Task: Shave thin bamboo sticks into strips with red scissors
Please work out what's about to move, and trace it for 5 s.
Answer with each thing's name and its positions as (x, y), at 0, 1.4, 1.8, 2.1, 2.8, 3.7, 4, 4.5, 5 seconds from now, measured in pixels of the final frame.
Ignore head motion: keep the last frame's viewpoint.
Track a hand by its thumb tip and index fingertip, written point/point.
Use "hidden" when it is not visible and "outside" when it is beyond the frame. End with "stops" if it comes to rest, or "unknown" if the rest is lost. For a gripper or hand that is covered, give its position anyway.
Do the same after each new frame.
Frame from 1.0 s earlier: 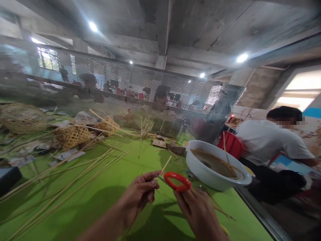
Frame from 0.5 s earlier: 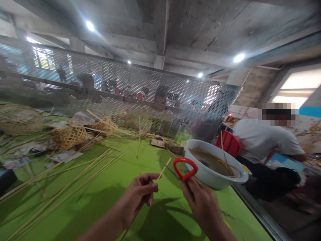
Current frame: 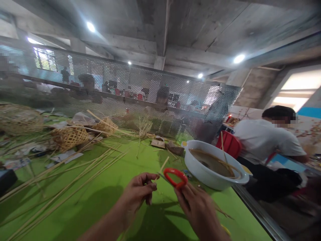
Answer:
red-handled scissors: (178, 185) (195, 177) (190, 178) (188, 178) (183, 181) (175, 187) (182, 186) (178, 186) (185, 187)
thin bamboo stick: (151, 186) (156, 182) (157, 185) (156, 186) (152, 187) (151, 187) (151, 187) (151, 188) (130, 176)
left hand: (160, 185)/(159, 179) (166, 173)/(166, 173) (169, 178)/(170, 170) (165, 180)/(167, 172) (163, 180)/(164, 173) (162, 182)/(164, 172) (159, 181)/(163, 172) (160, 182)/(164, 173) (138, 154)/(137, 154)
right hand: (180, 189)/(177, 190) (189, 175)/(189, 179) (187, 181)/(185, 180) (185, 184)/(183, 185) (181, 188)/(178, 188) (179, 191)/(176, 191) (181, 190)/(179, 191) (181, 189)/(178, 189) (179, 187)/(176, 192)

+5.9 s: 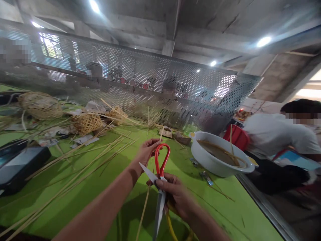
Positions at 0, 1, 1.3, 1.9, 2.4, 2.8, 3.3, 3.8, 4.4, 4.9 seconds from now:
red-handled scissors: (161, 181) (186, 161) (195, 156) (189, 161) (180, 164) (181, 164) (181, 163) (184, 162) (176, 169) (185, 162)
thin bamboo stick: (153, 171) (168, 166) (166, 161) (166, 160) (164, 159) (165, 159) (164, 158) (163, 163) (161, 163) (164, 159)
left hand: (163, 142)/(162, 141) (172, 169)/(174, 166) (169, 163)/(171, 157) (168, 162)/(170, 157) (167, 162)/(170, 157) (167, 163)/(169, 156) (167, 164)/(167, 154) (166, 165)/(166, 156) stops
right hand: (157, 182)/(151, 184) (182, 159)/(178, 157) (191, 159)/(190, 161) (185, 163)/(184, 165) (182, 167)/(180, 168) (182, 167)/(179, 168) (181, 166)/(180, 168) (183, 166)/(181, 169) (178, 170)/(177, 172) (184, 166)/(182, 167)

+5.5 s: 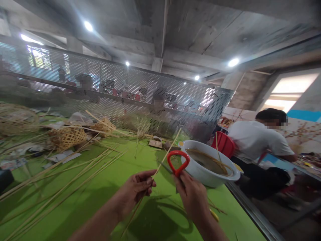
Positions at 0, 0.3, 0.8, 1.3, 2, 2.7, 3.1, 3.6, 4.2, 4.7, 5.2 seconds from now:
red-handled scissors: (177, 173) (167, 180) (167, 179) (165, 181) (168, 179) (175, 175) (166, 181) (162, 183) (164, 183) (172, 167) (177, 168)
thin bamboo stick: (153, 177) (153, 176) (150, 176) (149, 175) (151, 175) (151, 176) (148, 173) (147, 173) (148, 173) (150, 173) (144, 163)
left hand: (154, 182)/(156, 172) (154, 182)/(157, 174) (151, 178)/(155, 172) (151, 177)/(155, 172) (151, 179)/(156, 171) (151, 180)/(156, 170) (149, 178)/(153, 169) (149, 177)/(153, 168) (150, 179)/(154, 170) (151, 177)/(154, 169) (147, 166)/(147, 163)
right hand: (176, 178)/(174, 178) (169, 182)/(167, 185) (168, 182)/(167, 185) (168, 184)/(166, 185) (169, 182)/(168, 184) (172, 180)/(171, 181) (168, 184)/(166, 185) (164, 189)/(162, 189) (166, 186)/(163, 181) (173, 175)/(170, 175) (174, 170)/(173, 173)

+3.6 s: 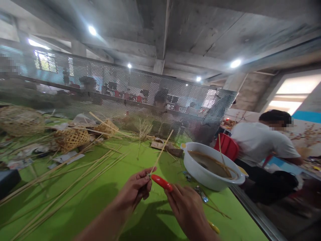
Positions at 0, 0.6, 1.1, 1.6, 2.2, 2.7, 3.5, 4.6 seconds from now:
red-handled scissors: (166, 185) (168, 185) (175, 169) (181, 170) stops
thin bamboo stick: (150, 175) (151, 174) (154, 174) (147, 164) stops
left hand: (153, 179)/(156, 170) (153, 180)/(158, 172) (155, 179)/(157, 170) (150, 167)/(150, 165) stops
right hand: (168, 191)/(166, 191) (170, 188)/(167, 183) (177, 177)/(173, 177) (177, 172)/(176, 175) (179, 171)/(180, 177) (179, 171)/(180, 176) (178, 171)/(179, 176) (178, 173)/(179, 176)

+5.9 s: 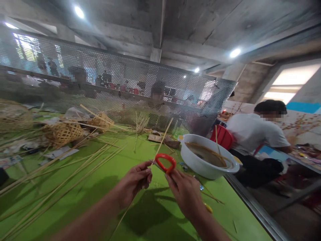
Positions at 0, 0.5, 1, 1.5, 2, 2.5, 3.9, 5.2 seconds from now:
red-handled scissors: (168, 171) (173, 167) (169, 173) (166, 174) (165, 172) (166, 173) (175, 167) (170, 171)
right hand: (169, 175)/(167, 175) (172, 173)/(170, 173) (169, 176)/(168, 177) (166, 178)/(165, 179) (167, 177)/(165, 178) (166, 178)/(164, 180) (175, 170)/(173, 170) (169, 176)/(168, 177)

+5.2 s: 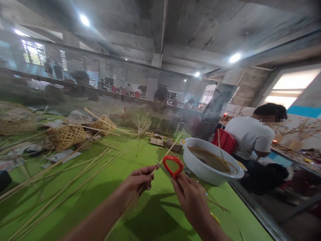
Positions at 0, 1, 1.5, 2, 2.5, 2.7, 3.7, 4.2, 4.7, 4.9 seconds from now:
red-handled scissors: (175, 176) (178, 172) (173, 175) (180, 161) (184, 159) (192, 157) (175, 171) (162, 179) (167, 177) (170, 176)
thin bamboo stick: (152, 173) (153, 174) (152, 171) (157, 177) (158, 180) (155, 176) (153, 170) stops
left hand: (155, 179)/(158, 169) (155, 175)/(159, 167) (153, 177)/(158, 167) (158, 180)/(162, 179) (157, 184)/(162, 181) (154, 180)/(159, 176) (153, 176)/(158, 170) (151, 175)/(155, 168) stops
right hand: (173, 181)/(172, 182) (178, 176)/(176, 175) (172, 181)/(170, 182) (176, 161)/(172, 161) (178, 159)/(174, 159) (186, 156)/(184, 153) (173, 176)/(172, 178) (166, 183)/(164, 186) (167, 181)/(165, 183) (169, 181)/(167, 183)

